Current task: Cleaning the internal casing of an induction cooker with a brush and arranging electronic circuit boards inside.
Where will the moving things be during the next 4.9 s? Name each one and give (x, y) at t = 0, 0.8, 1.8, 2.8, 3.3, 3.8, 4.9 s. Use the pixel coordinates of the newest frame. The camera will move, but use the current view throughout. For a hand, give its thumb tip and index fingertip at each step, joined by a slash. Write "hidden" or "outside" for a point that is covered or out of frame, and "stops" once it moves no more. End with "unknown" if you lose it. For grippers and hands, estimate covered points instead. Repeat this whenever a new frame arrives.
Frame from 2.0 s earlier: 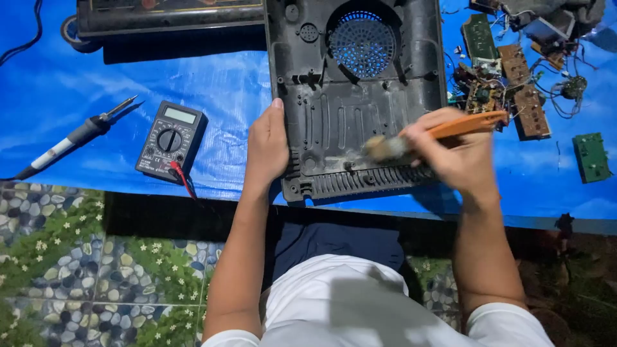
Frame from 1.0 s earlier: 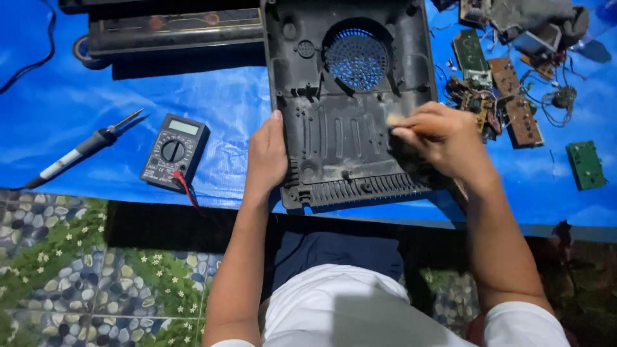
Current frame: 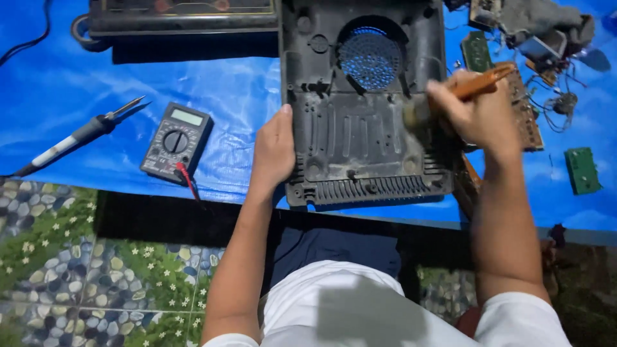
orange-handled paintbrush: (457, 93) (460, 141) (453, 150) (394, 86) (369, 54) (347, 80) (340, 85)
black vented cooker casing: (365, 100) (369, 104) (347, 102) (362, 115) (357, 118) stops
left hand: (287, 112)/(294, 133) (289, 110)/(293, 137) (268, 113)/(277, 133) (276, 112)/(287, 119) (276, 114)/(280, 142) (276, 113)/(289, 120) (273, 112)/(280, 140)
right hand: (432, 89)/(441, 102) (433, 141)/(439, 147) (434, 133)/(428, 136) (375, 88)/(376, 91) (355, 52)/(363, 62) (328, 80)/(343, 86) (320, 95)/(333, 98)

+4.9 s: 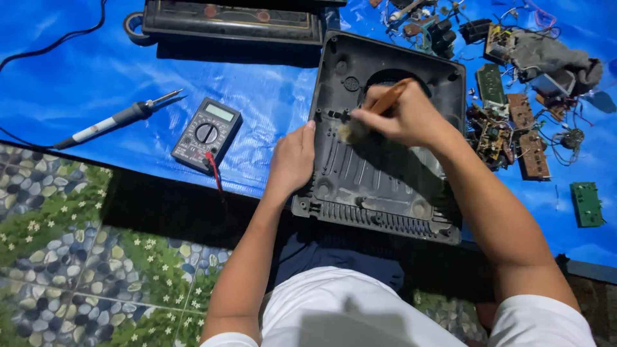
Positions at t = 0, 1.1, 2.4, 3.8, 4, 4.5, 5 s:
orange-handled paintbrush: (376, 109) (379, 47) (446, 38) (483, 99) (479, 111) (489, 98) (501, 113)
black vented cooker casing: (385, 139) (389, 141) (392, 140) stops
left hand: (310, 126)/(310, 153) (315, 133)/(303, 138) (315, 131)/(303, 142) (319, 132)/(306, 143) stops
right hand: (356, 115)/(367, 119) (364, 50)/(373, 59) (429, 38)/(439, 41) (462, 102)/(470, 97) (458, 116)/(463, 113) (473, 90)/(477, 106) (481, 101)/(484, 116)

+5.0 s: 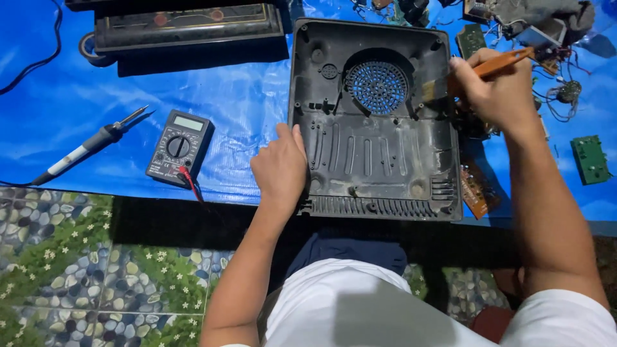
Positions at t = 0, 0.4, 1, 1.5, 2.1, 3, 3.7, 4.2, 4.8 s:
orange-handled paintbrush: (479, 72) (451, 119) (450, 122) (462, 127) (464, 119) (451, 113) (391, 110) (352, 152) (353, 167)
black vented cooker casing: (373, 120) (374, 119) (376, 119) (376, 121) (380, 122) (377, 126) (374, 128) (373, 125) (371, 133)
right hand: (456, 63)/(463, 78) (429, 114)/(443, 131) (429, 118)/(440, 137) (433, 131)/(449, 148) (435, 125)/(446, 139) (433, 102)/(435, 120) (367, 118)/(376, 130) (337, 174)/(338, 173) (334, 189)/(333, 189)

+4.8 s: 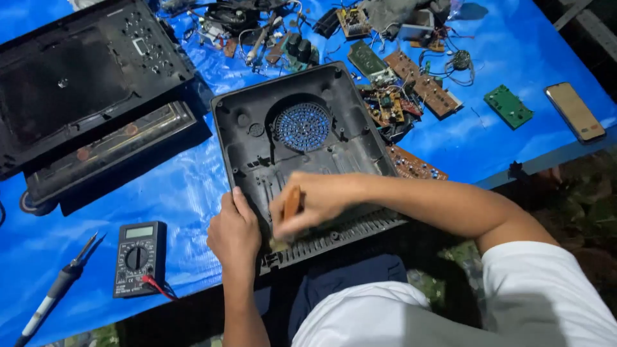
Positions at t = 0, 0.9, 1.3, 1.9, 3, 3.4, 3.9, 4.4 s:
orange-handled paintbrush: (288, 212) (240, 112) (233, 100) (237, 94) (359, 78) (369, 129) (388, 171) (411, 174)
left hand: (237, 190)/(240, 207) (259, 230)/(232, 206) (254, 235)/(229, 215) (254, 238)/(229, 212) (249, 236)/(233, 203) (255, 242)/(226, 208) (251, 243)/(223, 210) (267, 236)/(221, 219)
right hand: (277, 239)/(278, 239) (229, 127)/(228, 123) (219, 115)/(225, 111) (223, 113)/(232, 109) (350, 83)/(360, 84) (350, 133)/(364, 140) (373, 177)/(371, 172) (394, 170)/(395, 171)

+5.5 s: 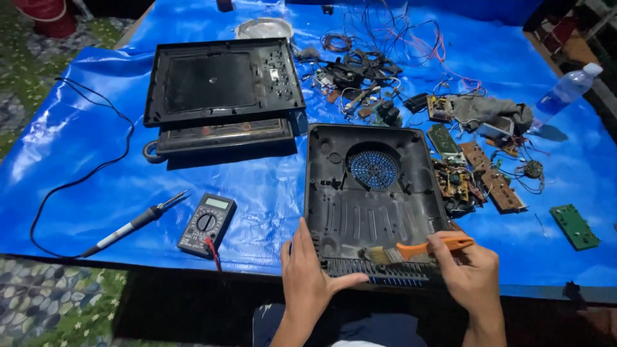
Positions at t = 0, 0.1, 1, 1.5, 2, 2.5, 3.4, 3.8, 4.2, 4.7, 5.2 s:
orange-handled paintbrush: (416, 250) (418, 250) (428, 245) (457, 236) (414, 249) (454, 221) (404, 213) (371, 231) (358, 218) (478, 201) (509, 226)
left hand: (368, 279)/(301, 221) (368, 278)/(301, 223) (365, 283)/(296, 228) (367, 283)/(297, 228) (365, 279)/(296, 224) (368, 274)/(306, 223) (374, 279)/(309, 225) (375, 281)/(310, 227) (375, 283)/(311, 229) stops
right hand: (433, 243)/(433, 241) (436, 240)/(437, 236) (448, 238)/(446, 236) (473, 225)/(478, 228) (423, 246)/(422, 242) (464, 221)/(465, 218) (406, 222)/(403, 210) (374, 242)/(364, 236) (357, 222)/(348, 220) (479, 215)/(479, 198) (494, 229)/(500, 217)

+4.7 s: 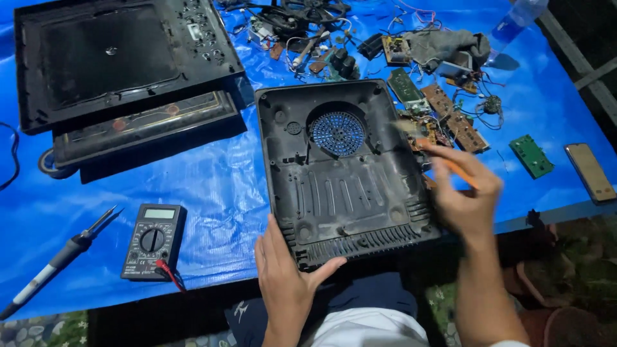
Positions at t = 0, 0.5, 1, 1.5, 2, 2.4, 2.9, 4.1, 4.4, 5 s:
orange-handled paintbrush: (436, 152) (463, 166) (457, 168) stops
black cooling fan: (426, 157) (426, 157) (426, 157) (426, 157) (427, 171) (423, 165) (424, 159) (329, 133) (327, 135) (326, 137)
right hand: (437, 164)/(436, 148) (447, 170)/(452, 157) (434, 161)/(434, 157) (450, 159)/(442, 156) (442, 182)/(437, 172) (438, 179)/(442, 173) (445, 166)/(444, 156) (355, 149)/(347, 142) (358, 153)/(347, 144) (356, 149)/(349, 142)

